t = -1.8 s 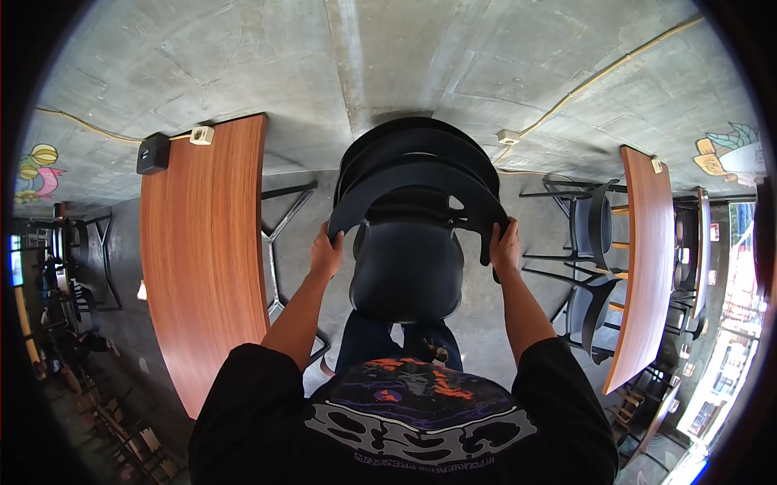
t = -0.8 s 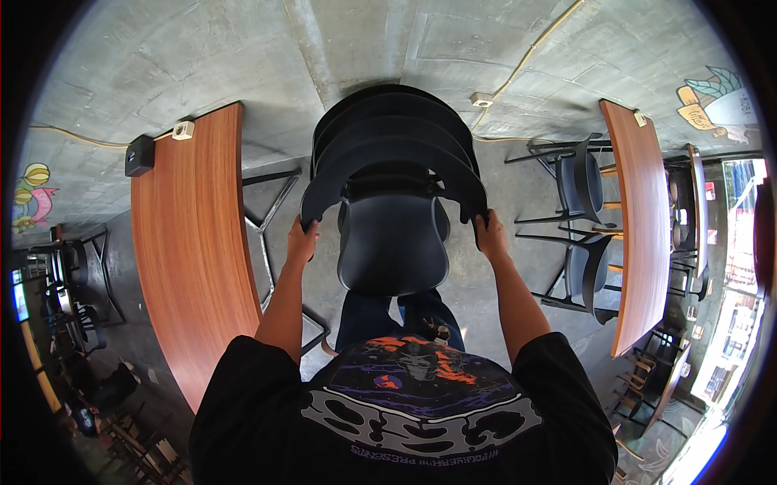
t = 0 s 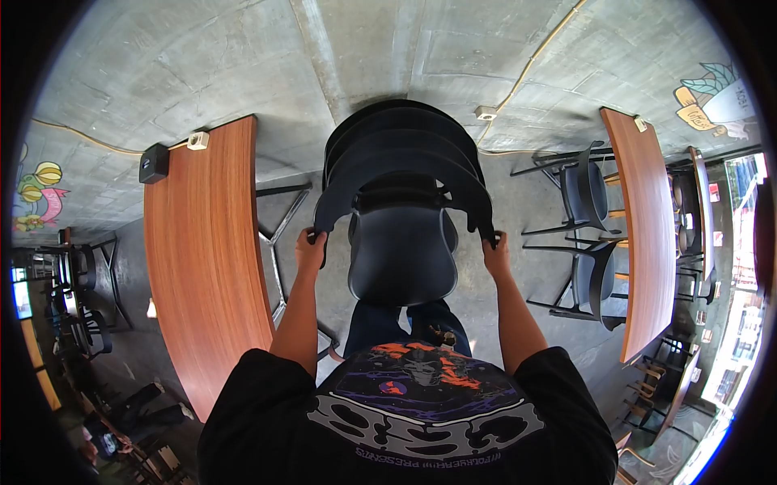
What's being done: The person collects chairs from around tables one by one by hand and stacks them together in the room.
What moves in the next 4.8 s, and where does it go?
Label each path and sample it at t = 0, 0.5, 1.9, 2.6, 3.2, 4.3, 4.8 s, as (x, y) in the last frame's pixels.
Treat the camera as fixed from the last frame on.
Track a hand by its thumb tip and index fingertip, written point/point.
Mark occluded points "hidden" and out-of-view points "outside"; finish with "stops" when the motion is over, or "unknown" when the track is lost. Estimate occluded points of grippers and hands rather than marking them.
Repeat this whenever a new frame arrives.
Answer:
left hand: (324, 232)/(316, 228) (322, 238)/(312, 231) (358, 386)/(335, 367) outside outside outside outside
right hand: (485, 240)/(496, 231) (481, 267)/(491, 256) (438, 342)/(437, 312) outside outside outside outside

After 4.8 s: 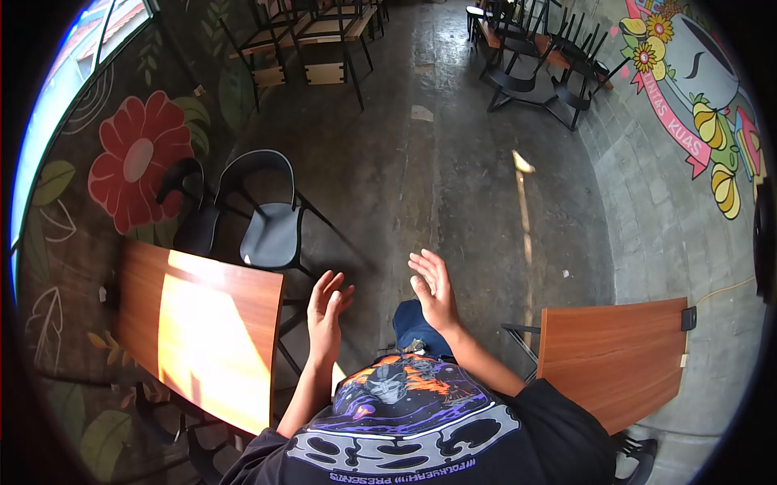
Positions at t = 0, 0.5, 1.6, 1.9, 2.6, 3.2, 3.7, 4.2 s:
black plastic armchair: (268, 221) (268, 221) (268, 221) (268, 221) (268, 221) (268, 218) (271, 210) (316, 161)
left hand: (337, 293)/(332, 271) (340, 137)/(334, 129) (278, 137)/(264, 149) (254, 109)/(240, 122) (229, 133)/(223, 149) (241, 115)/(242, 127) (288, 103)/(300, 111) (319, 109)/(322, 115)
right hand: (413, 279)/(423, 252) (404, 144)/(411, 128) (306, 84)/(307, 79) (274, 78)/(268, 77) (236, 117)/(227, 125) (255, 167)/(258, 169) (260, 159)/(263, 160) (289, 119)/(293, 121)

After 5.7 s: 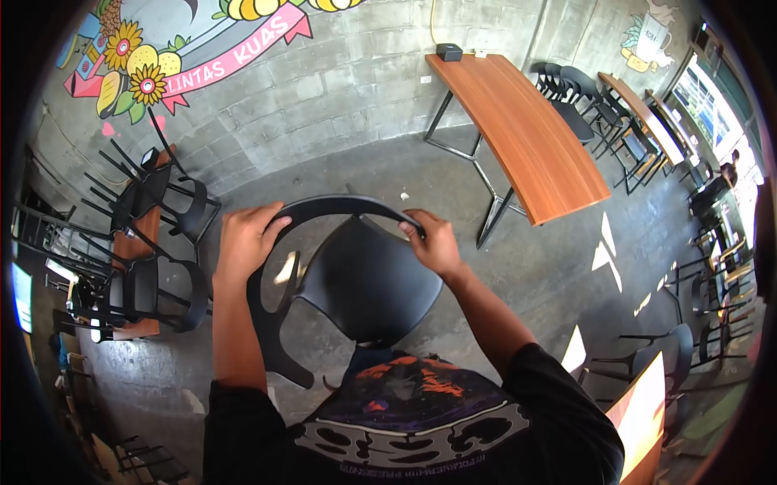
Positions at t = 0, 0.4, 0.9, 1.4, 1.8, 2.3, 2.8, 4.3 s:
black plastic armchair: (352, 279) (347, 168) (386, 119) (396, 109) (397, 115) (401, 114) (407, 121) (407, 121)
left hand: (287, 220)/(278, 207) (290, 120)/(290, 108) (322, 100)/(316, 107) (357, 75)/(352, 78) (362, 82)/(358, 85) (372, 82)/(367, 86) (366, 82)/(360, 75) (387, 25)/(396, 28)
right hand: (403, 225)/(405, 216) (394, 127)/(396, 121) (419, 75)/(421, 73) (430, 77)/(433, 79) (426, 83)/(429, 85) (426, 88)/(433, 86) (411, 105)/(411, 109) unknown

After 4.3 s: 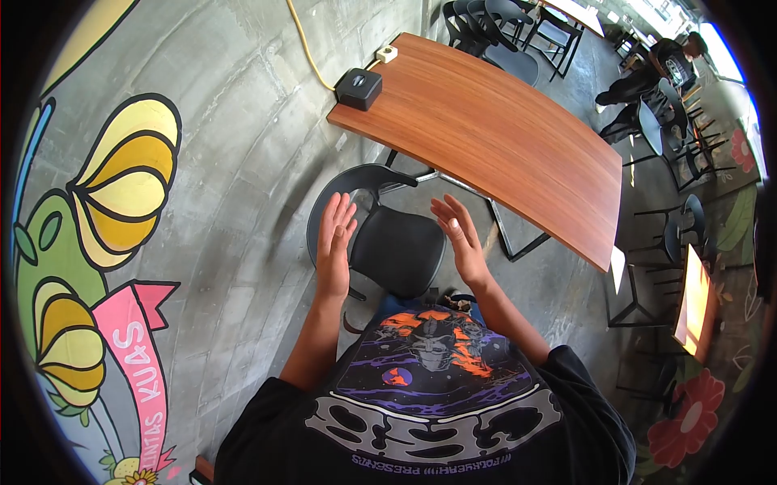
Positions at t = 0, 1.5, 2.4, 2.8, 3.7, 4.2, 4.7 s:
left hand: (338, 225)/(339, 195) (450, 210)/(447, 182) unknown

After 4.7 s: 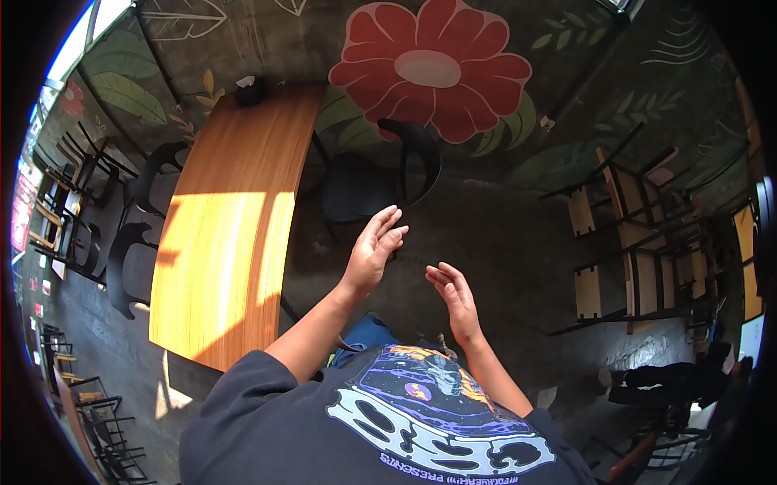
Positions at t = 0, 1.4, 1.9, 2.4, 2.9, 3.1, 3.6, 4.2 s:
black plastic armchair: (370, 182) (367, 182) (403, 254) (497, 381) (530, 456) (506, 484) outside outside
left hand: (396, 230)/(394, 208) (477, 250)/(459, 266) (557, 332)/(547, 346) (540, 330)/(533, 322) (589, 459)/(593, 465) (567, 482)/(569, 481) outside outside
right hand: (447, 283)/(440, 265) (418, 176)/(413, 179) (468, 223)/(457, 224) (536, 353)/(523, 375) outside outside outside outside

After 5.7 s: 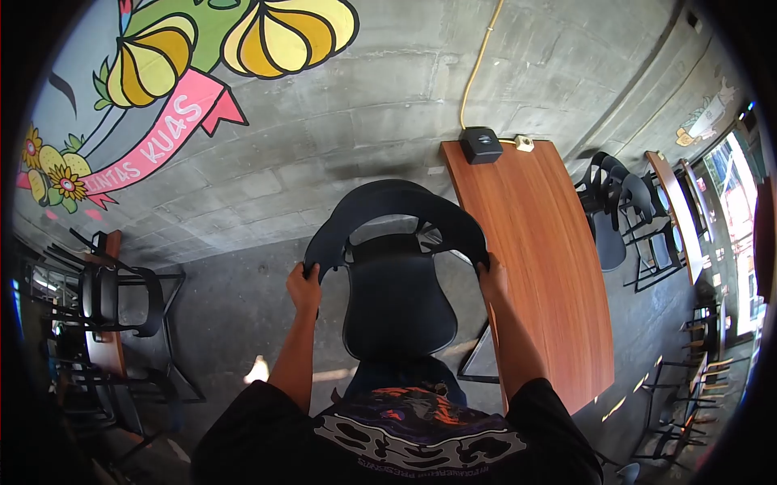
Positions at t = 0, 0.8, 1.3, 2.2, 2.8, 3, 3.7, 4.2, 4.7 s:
black plastic armchair: (397, 289) (397, 250) (393, 255) (364, 243) (370, 252) (370, 252) hidden hidden hidden
left hand: (315, 264)/(309, 271) (331, 237)/(321, 242) (338, 239)/(327, 231) (307, 225)/(292, 217) (330, 228)/(313, 212) (432, 287)/(440, 269) outside outside unknown
right hand: (480, 261)/(485, 255) (458, 235)/(459, 233) (451, 234)/(456, 226) (421, 235)/(434, 220) (446, 313)/(451, 307) (485, 336)/(488, 327) outside outside unknown

